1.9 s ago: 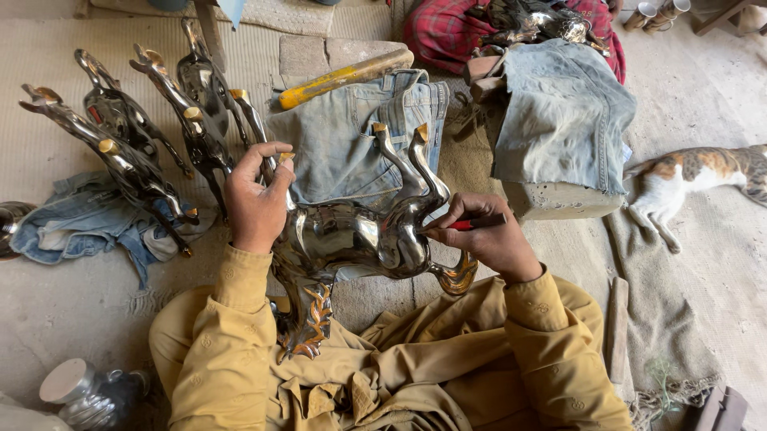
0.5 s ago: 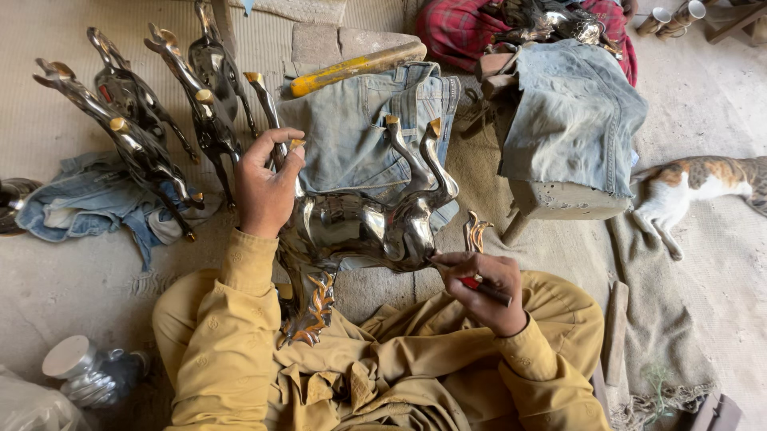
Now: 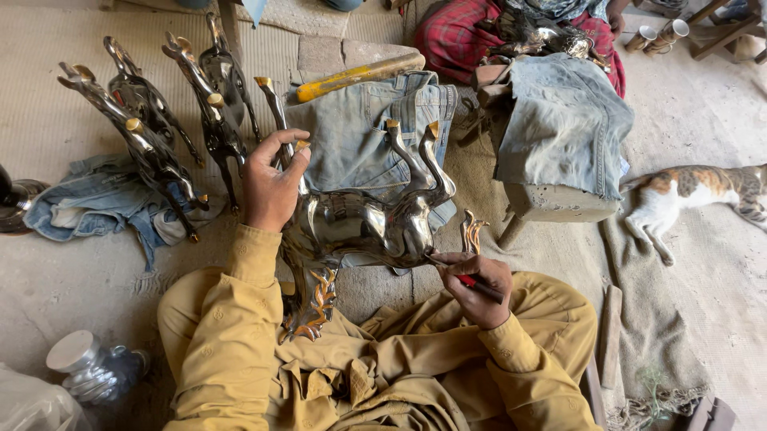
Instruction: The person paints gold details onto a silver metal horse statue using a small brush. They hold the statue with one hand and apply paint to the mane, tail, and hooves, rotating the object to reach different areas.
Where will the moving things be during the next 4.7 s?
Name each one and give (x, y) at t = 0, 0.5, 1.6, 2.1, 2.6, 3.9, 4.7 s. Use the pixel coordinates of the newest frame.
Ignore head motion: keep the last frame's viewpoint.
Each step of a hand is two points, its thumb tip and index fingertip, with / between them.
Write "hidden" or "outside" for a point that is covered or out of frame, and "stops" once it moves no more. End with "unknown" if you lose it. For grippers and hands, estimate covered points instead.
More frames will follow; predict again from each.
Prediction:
silver horse statue with gold mane and tail: (354, 229) (356, 224) (375, 220) (370, 223) (372, 222) (367, 224) (330, 275)
small red-handled brush tool: (470, 281) (467, 288) outside (535, 257) (594, 330) (503, 224) (501, 244)
left hand: (307, 152)/(307, 139) (311, 148)/(311, 134) (350, 203)/(336, 158) (330, 207)/(329, 170) (333, 205)/(332, 172) (295, 188)/(275, 149) (240, 250)/(221, 208)
right hand: (444, 269)/(454, 273) (442, 274)/(449, 279) (727, 313)/(733, 333) (514, 254)/(522, 257) (529, 320)/(543, 324) (488, 210)/(496, 215) (502, 238)/(505, 239)

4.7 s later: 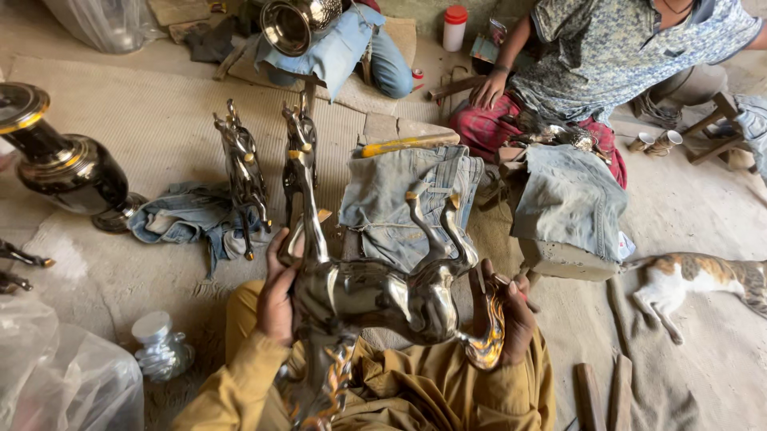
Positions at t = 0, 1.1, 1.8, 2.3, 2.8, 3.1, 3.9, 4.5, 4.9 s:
silver horse statue with gold mane and tail: (366, 296) (393, 346) (397, 348) (390, 361) (396, 337) stops
small red-handled brush tool: (513, 291) (508, 365) (520, 363) (506, 380) (497, 352) (495, 367) (493, 376) stops
left hand: (297, 264)/(288, 229) (352, 310)/(362, 298) (254, 326)/(307, 295) (344, 393)/(330, 370) (369, 409)/(358, 356) (351, 396)/(352, 359) (355, 386)/(350, 352) (357, 384)/(352, 350) (360, 378)/(353, 348)
right hand: (514, 285)/(516, 287) (490, 348)/(493, 352) (504, 345)/(508, 350) (491, 362)/(496, 368) (478, 340)/(486, 340) (473, 361)/(478, 361) (467, 366)/(475, 371) (468, 374)/(479, 379) (466, 373)/(475, 374)

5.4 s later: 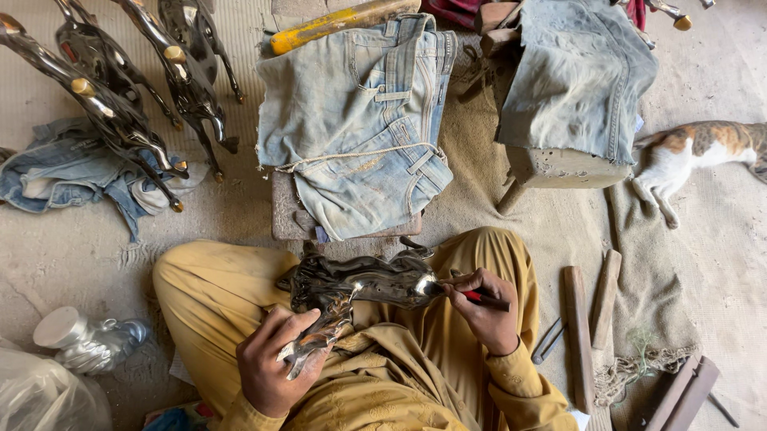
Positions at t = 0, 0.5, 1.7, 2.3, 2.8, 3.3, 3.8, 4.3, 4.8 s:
silver horse statue with gold mane and tail: (362, 281) (362, 281) (364, 280) (368, 273) (372, 280) (384, 282) stops
small red-handled brush tool: (473, 296) (476, 297) (475, 309) (491, 258) (539, 252) (504, 301) (504, 290) (507, 297) (499, 298)
left hand: (326, 340)/(313, 311) (330, 338)/(315, 309) (331, 331)/(317, 305) (331, 311)/(314, 294) (304, 226)/(297, 226) (325, 240)/(306, 234) (329, 247)/(308, 241) (328, 251)/(305, 244) (323, 254)/(304, 245)
right hand: (448, 290)/(458, 292) (451, 291)/(460, 296) (452, 307)/(460, 310) (471, 249)/(478, 255) (516, 227)/(523, 231) (487, 295)/(491, 287) (486, 281)/(494, 276) (484, 290)/(489, 283) (476, 289)/(484, 283)

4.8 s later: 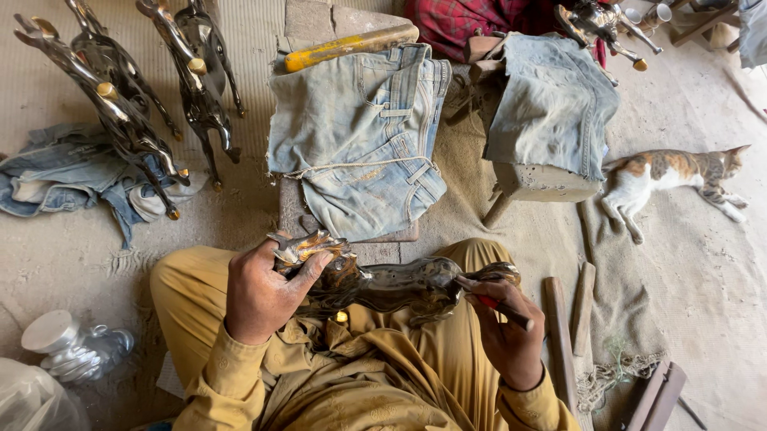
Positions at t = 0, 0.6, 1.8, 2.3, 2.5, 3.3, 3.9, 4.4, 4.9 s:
silver horse statue with gold mane and tail: (383, 286) (384, 286) (377, 287) (362, 253) (346, 229) (337, 234) (334, 239) stops
small red-handled brush tool: (493, 302) (494, 302) (535, 253) (539, 215) (512, 171) (478, 175) (444, 219) (448, 208) (450, 216)
left hand: (327, 256)/(308, 248) (325, 259)/(302, 251) (285, 282)/(278, 258) (321, 290)/(308, 273) (305, 267)/(285, 264) (297, 209)/(272, 197) (290, 204)/(276, 199) stops
right hand: (470, 294)/(478, 287) (473, 294)/(480, 287) (522, 247)/(522, 247) (517, 206)/(520, 209) (494, 158)/(495, 161) (464, 163)/(467, 161) (423, 216)/(428, 208) (426, 206)/(429, 201) (427, 221)/(432, 217)

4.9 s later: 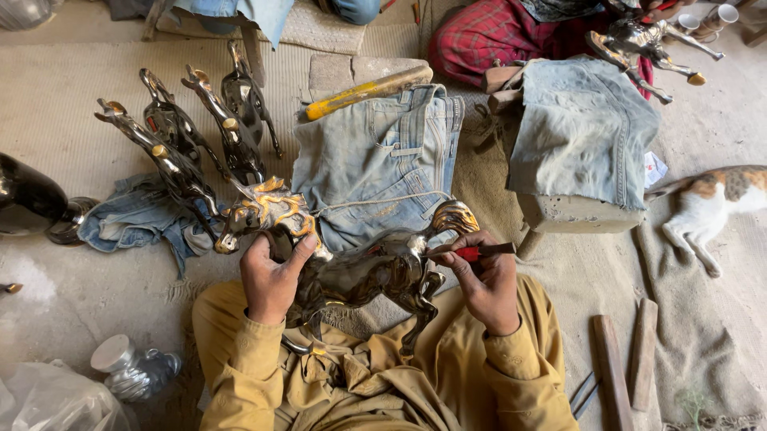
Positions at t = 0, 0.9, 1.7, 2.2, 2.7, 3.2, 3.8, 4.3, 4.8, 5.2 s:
small red-handled brush tool: (472, 251) (469, 271) (468, 294) (473, 304) (479, 335) (484, 286) (469, 255) (475, 258) (475, 277) (477, 294)
right hand: (448, 256)/(453, 252) (448, 268)/(455, 263) (448, 296)/(453, 290) (457, 310)/(456, 306) (459, 326)/(466, 322) (463, 284)/(471, 280) (442, 256)/(449, 249) (447, 261)/(456, 256) (453, 275)/(461, 269) (454, 288)/(461, 284)

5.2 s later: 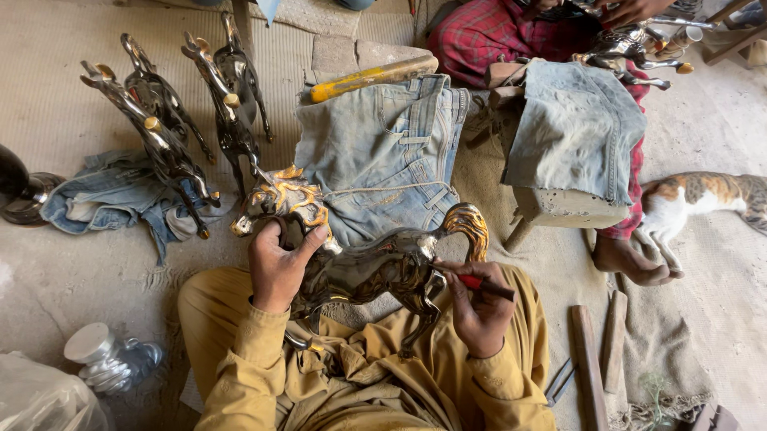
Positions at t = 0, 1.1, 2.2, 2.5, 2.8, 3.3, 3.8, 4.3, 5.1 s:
silver horse statue with gold mane and tail: (363, 271) (367, 270) (366, 270) (365, 268) (371, 256) (368, 200) (365, 207) stops
small red-handled brush tool: (475, 283) (465, 319) (468, 338) (443, 346) (425, 326) (442, 252) (494, 263) (484, 252) (483, 276)
left hand: (323, 228)/(308, 231) (326, 229)/(312, 230) (326, 227)/(311, 229) (325, 226)/(317, 219) (327, 214)/(319, 205) (336, 163)/(322, 157) (330, 184)/(288, 162) (370, 249)/(365, 206) (366, 257)/(363, 212)
right hand: (452, 277)/(459, 273) (444, 309)/(453, 307) (451, 331)/(456, 329) (425, 344)/(430, 343) (405, 329)/(411, 326) (424, 250)/(430, 248) (476, 256)/(479, 255) (463, 242)/(472, 247) (457, 264)/(467, 271)

